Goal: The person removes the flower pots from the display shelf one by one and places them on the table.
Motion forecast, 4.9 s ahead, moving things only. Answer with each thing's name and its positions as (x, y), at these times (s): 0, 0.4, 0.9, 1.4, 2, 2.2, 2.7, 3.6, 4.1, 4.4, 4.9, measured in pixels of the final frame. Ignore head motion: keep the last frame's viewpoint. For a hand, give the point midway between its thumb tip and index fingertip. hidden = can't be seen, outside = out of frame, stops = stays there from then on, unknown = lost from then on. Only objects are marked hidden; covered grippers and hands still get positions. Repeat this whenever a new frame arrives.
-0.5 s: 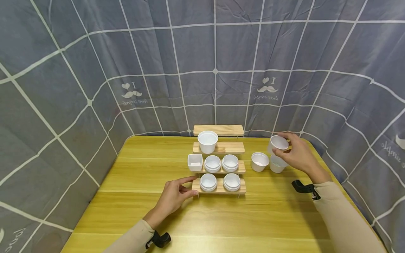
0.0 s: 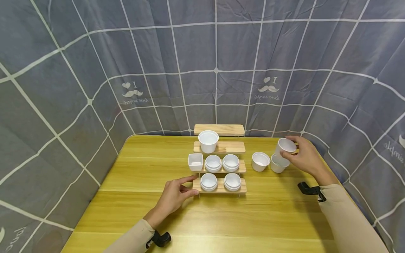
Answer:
small white tapered flower pot: (285, 148) (292, 150) (297, 151) (301, 153) (301, 159) (300, 160) stops
right hand: (282, 145) (288, 148) (293, 149) (297, 150) (298, 156) (297, 158) (296, 160) (295, 161) (296, 154) (293, 150) (282, 147)

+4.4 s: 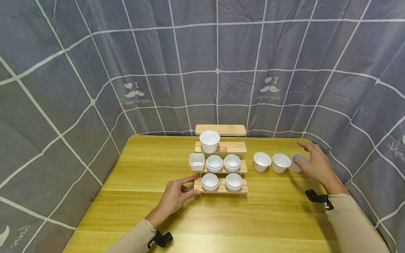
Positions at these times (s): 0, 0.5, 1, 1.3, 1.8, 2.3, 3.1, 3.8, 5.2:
right hand: (294, 150) (283, 147) (269, 144) (257, 142) (239, 138) (226, 137) (207, 138) stops

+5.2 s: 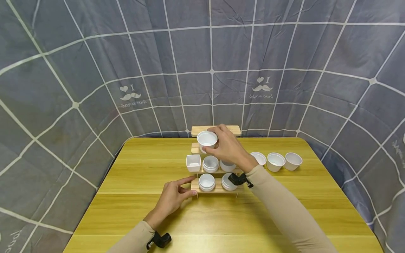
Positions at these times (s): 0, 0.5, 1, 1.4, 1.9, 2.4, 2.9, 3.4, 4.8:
wide-rimmed white flower pot: (207, 141) (210, 140) (213, 140) (217, 139) (223, 139) (230, 137) (234, 136) (242, 135) (269, 141)
right hand: (203, 140) (206, 139) (209, 138) (213, 137) (218, 136) (226, 135) (231, 133) (239, 133) (266, 139)

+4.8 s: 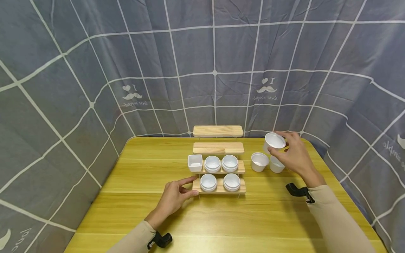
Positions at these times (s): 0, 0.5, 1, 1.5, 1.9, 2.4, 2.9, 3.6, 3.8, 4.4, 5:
wide-rimmed white flower pot: (274, 143) (284, 146) (292, 148) (303, 151) (309, 152) (317, 154) (317, 158) (314, 163) stops
right hand: (271, 141) (281, 143) (290, 145) (300, 147) (308, 149) (318, 152) (320, 157) (316, 162) stops

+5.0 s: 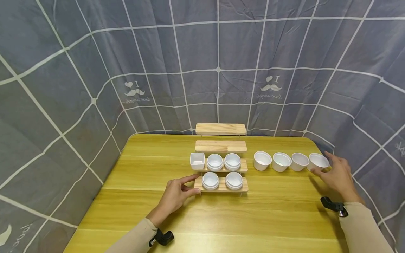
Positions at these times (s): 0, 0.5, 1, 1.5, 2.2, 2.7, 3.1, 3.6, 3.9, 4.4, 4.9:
right hand: (320, 160) (314, 156) (301, 153) (285, 153) (266, 156) (253, 157) (242, 157) (235, 159) (231, 160) stops

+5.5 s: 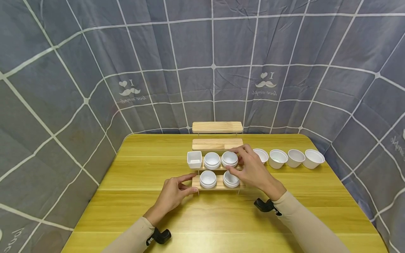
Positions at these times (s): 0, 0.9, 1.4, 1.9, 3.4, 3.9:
round white ridged flower pot: (230, 160) (228, 161) (230, 161) (235, 160) (254, 165) (258, 169)
right hand: (226, 160) (225, 162) (227, 162) (231, 161) (251, 165) (255, 169)

